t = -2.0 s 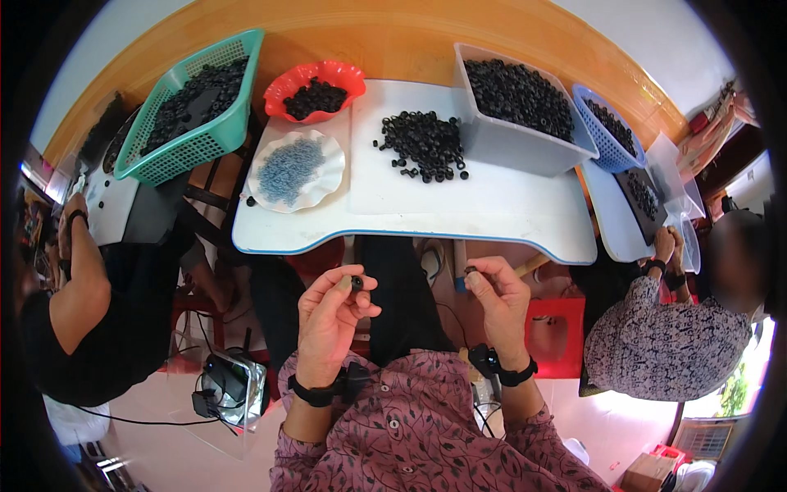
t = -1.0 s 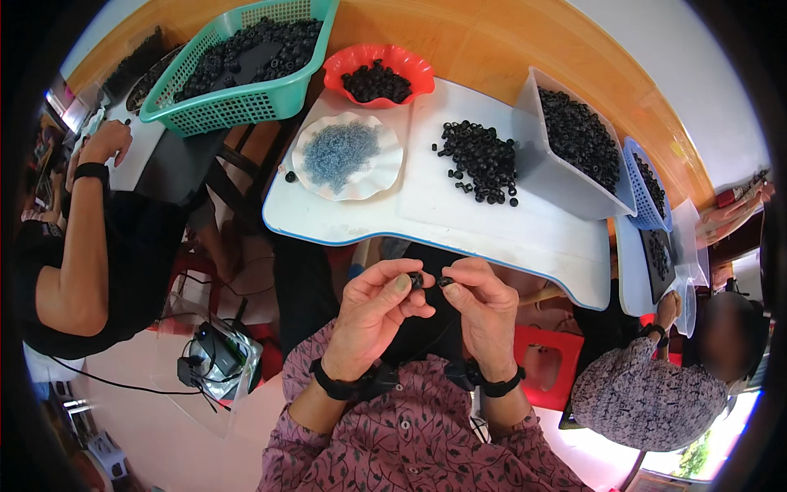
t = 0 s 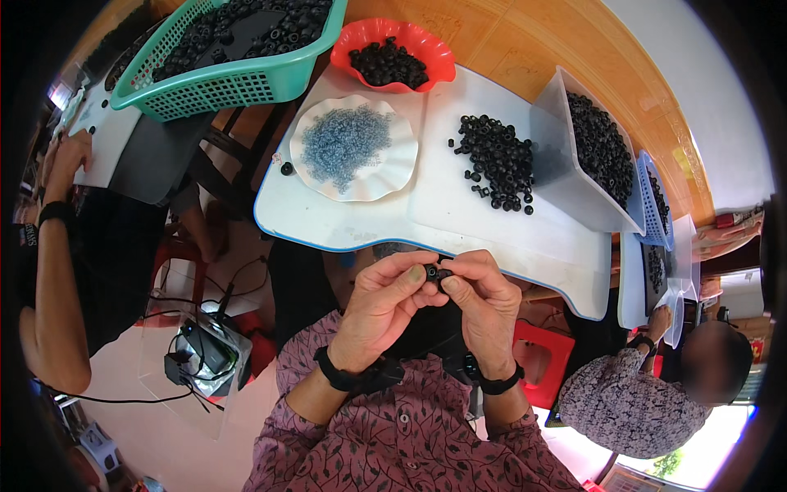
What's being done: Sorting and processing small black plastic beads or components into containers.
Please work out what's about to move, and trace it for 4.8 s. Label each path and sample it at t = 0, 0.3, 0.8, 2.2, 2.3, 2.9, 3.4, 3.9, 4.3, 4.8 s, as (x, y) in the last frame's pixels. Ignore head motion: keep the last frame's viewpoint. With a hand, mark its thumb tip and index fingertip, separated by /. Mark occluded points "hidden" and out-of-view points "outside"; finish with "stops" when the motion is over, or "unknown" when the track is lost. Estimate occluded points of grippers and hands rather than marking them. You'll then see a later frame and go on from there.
black plastic cap: (432, 272) (432, 273) (428, 276) (428, 285) (428, 285) (423, 290) (421, 287) (418, 280) (415, 275) (411, 268)
left hand: (414, 270)/(430, 255) (415, 271)/(432, 256) (415, 276)/(426, 259) (414, 283)/(425, 273) (416, 284)/(425, 273) (433, 297)/(431, 281) (429, 292)/(431, 279) (428, 291)/(433, 280) (422, 283)/(428, 277) (394, 257)/(421, 251)
right hand: (445, 283)/(448, 265) (444, 283)/(447, 266) (443, 284)/(445, 269) (441, 293)/(446, 280) (441, 294)/(446, 281) (439, 302)/(440, 289) (437, 304)/(437, 292) (422, 271)/(418, 267) (410, 265)/(414, 275) (445, 261)/(429, 241)

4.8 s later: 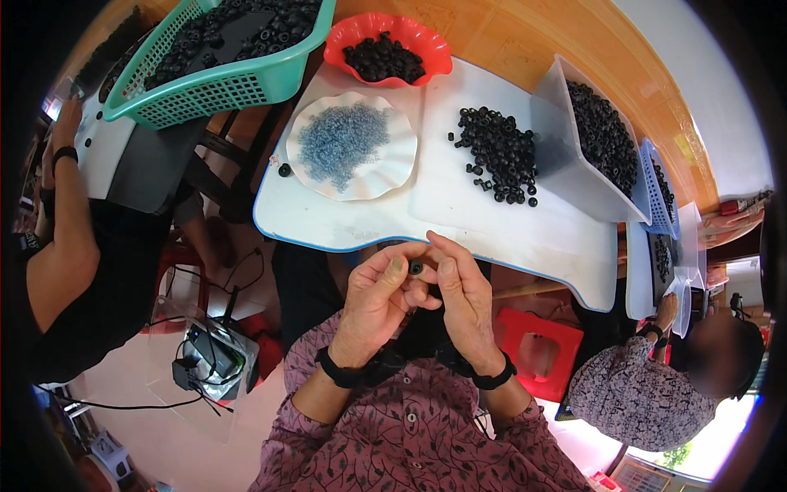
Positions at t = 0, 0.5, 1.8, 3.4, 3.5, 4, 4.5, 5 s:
black plastic cap: (416, 267) (422, 220) hidden hidden hidden hidden hidden hidden
black plastic cap: hidden hidden hidden (468, 173) (464, 178) (411, 249) (396, 250) (388, 248)
left hand: (398, 256)/(425, 249) (395, 255)/(415, 247) (420, 273)/(430, 268) (417, 266)/(427, 260) (412, 263)/(423, 259) (399, 257)/(404, 235) (384, 253)/(400, 235) (374, 248)/(391, 237)
right hand: (449, 259)/(432, 239) (431, 221)/(431, 218) (506, 219)/(504, 207) (468, 181)/(476, 172) (460, 188)/(467, 178) (419, 260)/(417, 243) (414, 262)/(409, 241) (400, 233)/(398, 228)

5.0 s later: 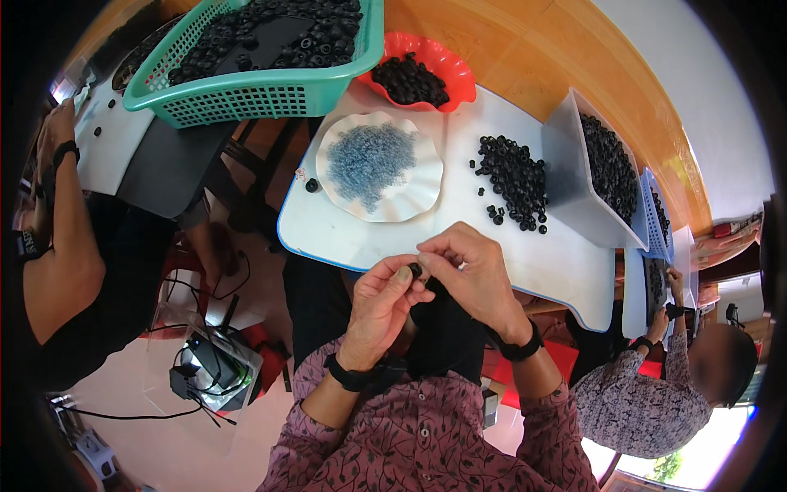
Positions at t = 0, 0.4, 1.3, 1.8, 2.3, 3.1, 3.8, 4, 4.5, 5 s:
black plastic cap: (414, 269) (403, 270) (397, 265) (413, 271) (425, 279) (427, 279) (429, 280) (430, 281) (434, 283) (437, 284)
left hand: (402, 269)/(417, 259) (393, 267)/(403, 258) (386, 266)/(400, 253) (399, 269)/(413, 257) (415, 277)/(425, 264) (416, 278)/(431, 269) (418, 275)/(434, 268) (420, 276)/(434, 268) (422, 277)/(440, 267) (423, 280)/(441, 270)
right hand: (428, 256)/(426, 251) (418, 190)/(419, 184) (424, 215)/(426, 214) (435, 274)/(437, 272) (437, 279)/(443, 279) (437, 279)/(441, 284) (513, 221)/(511, 215) (508, 214)/(506, 207) (502, 215)/(506, 210) (501, 239)/(500, 226)

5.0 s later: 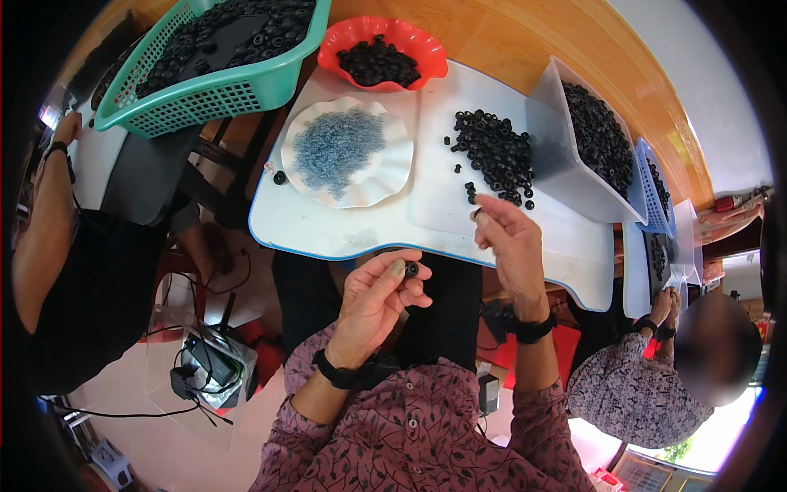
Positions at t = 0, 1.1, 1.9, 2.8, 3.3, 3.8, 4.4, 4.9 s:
black plastic cap: (411, 268) (442, 276) (449, 280) (449, 281) (451, 283) (454, 290) (451, 294) (444, 298)
small black plastic ring: (475, 214) (458, 276) (460, 280) (460, 281) (461, 283) (464, 291) (462, 295) (452, 300)
left hand: (396, 265)/(415, 253) (427, 273)/(443, 259) (435, 279)/(450, 264) (437, 281)/(447, 266) (439, 286)/(446, 268) (442, 294)/(449, 278) (435, 294)/(446, 280) (431, 296)/(439, 278)
right hand: (481, 218)/(480, 204) (458, 285)/(460, 265) (457, 289)/(461, 269) (459, 287)/(462, 271) (461, 290)/(464, 274) (462, 298)/(467, 280) (462, 302)/(467, 286) (453, 307)/(459, 293)

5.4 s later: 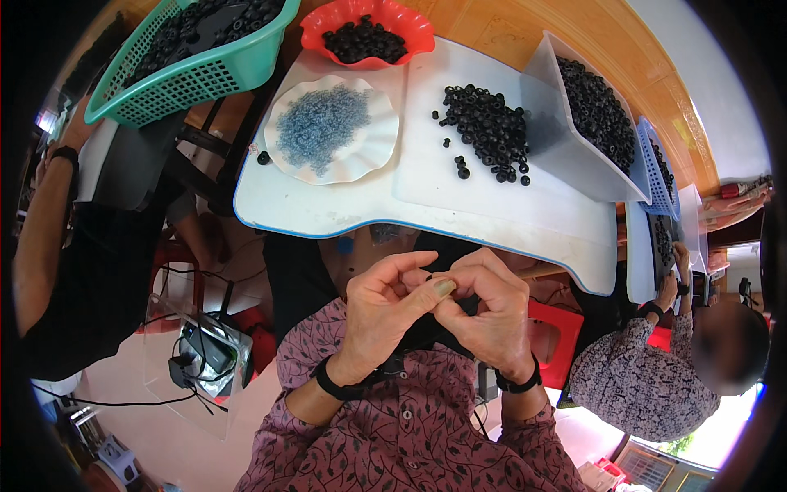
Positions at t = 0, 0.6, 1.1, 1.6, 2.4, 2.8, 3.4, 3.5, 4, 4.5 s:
black plastic cap: (430, 278) (445, 265) (434, 262) (423, 259) (401, 260) (406, 256) (403, 260) (404, 259) (393, 243) hidden
left hand: (439, 284)/(433, 254) (433, 277)/(441, 255) (430, 275)/(436, 256) (408, 259)/(427, 244) (380, 250)/(403, 238) (391, 256)/(401, 242) (381, 256)/(398, 243) (384, 258)/(400, 243) (381, 251)/(386, 232) (371, 246)/(379, 232)
right hand: (444, 290)/(446, 282) (458, 281)/(459, 260) (401, 272)/(424, 247) (390, 278)/(426, 233) (401, 278)/(405, 241) (412, 271)/(411, 244) (421, 267)/(413, 246) (421, 266)/(415, 245) (413, 238)/(410, 237) (466, 62)/(456, 66)

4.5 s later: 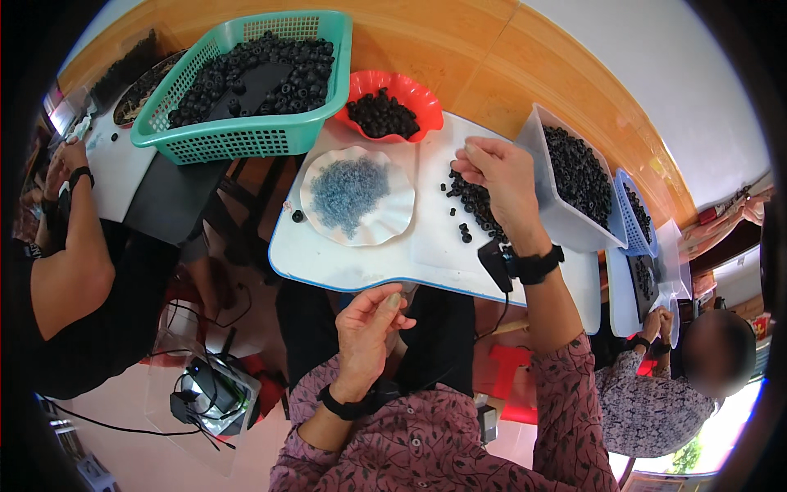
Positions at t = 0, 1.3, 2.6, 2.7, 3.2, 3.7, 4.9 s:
black plastic cap: (466, 237) (449, 280) (365, 285) (364, 285) (366, 286) (365, 286) (421, 288)
left hand: (394, 299)/(399, 287) (423, 299)/(426, 283) (362, 286)/(367, 272) (361, 286)/(365, 272) (362, 288)/(367, 274) (359, 288)/(363, 274) (407, 291)/(415, 271)
right hand: (472, 146)/(463, 147) (457, 280)/(440, 279) (399, 227)/(390, 219) (404, 222)/(398, 212) (392, 219)/(390, 212) (379, 220)/(382, 218) (442, 282)/(441, 284)

